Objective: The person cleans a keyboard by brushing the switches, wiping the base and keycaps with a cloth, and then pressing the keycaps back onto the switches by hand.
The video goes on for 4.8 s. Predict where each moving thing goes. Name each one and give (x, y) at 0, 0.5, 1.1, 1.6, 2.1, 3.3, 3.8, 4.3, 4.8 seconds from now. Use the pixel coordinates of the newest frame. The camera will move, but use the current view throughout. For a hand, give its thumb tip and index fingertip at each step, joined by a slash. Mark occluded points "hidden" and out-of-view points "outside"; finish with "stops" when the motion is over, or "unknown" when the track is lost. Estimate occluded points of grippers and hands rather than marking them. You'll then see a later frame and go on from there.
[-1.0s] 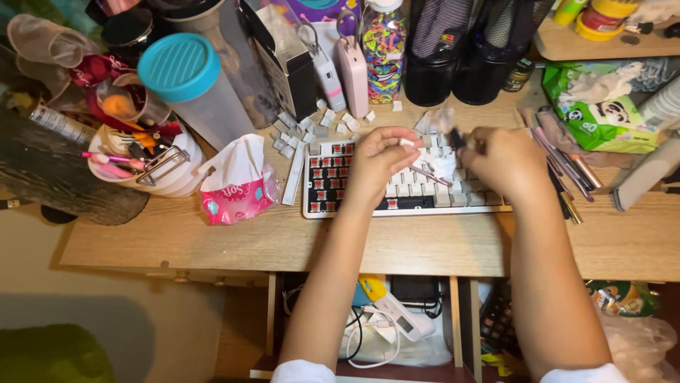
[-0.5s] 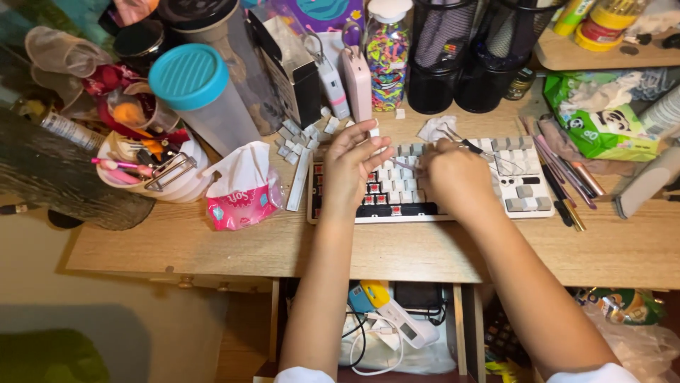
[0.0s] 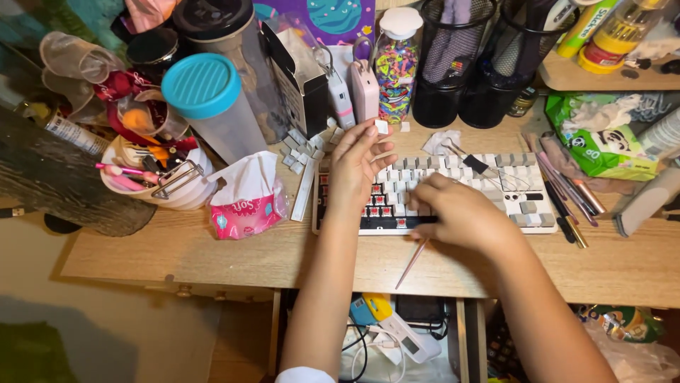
white keycap: (381, 127) (384, 161) (409, 212) (407, 196) (404, 199) (424, 175) stops
thin lilac brush: (413, 261) (433, 242) (462, 215) (458, 195) (461, 200) (499, 169) (488, 182) (497, 172) (491, 178)
left hand: (369, 131)/(376, 121) (374, 166)/(377, 152) (402, 218)/(405, 207) (395, 202)/(398, 190) (393, 202)/(397, 191) (410, 176)/(416, 167) stops
right hand: (417, 239)/(412, 203) (434, 211)/(436, 204) (434, 218)/(437, 214) (422, 207)/(425, 204) (428, 201)/(432, 197) (452, 172)/(458, 174) (450, 173)/(456, 174) (459, 168)/(461, 169) (453, 173)/(456, 172)

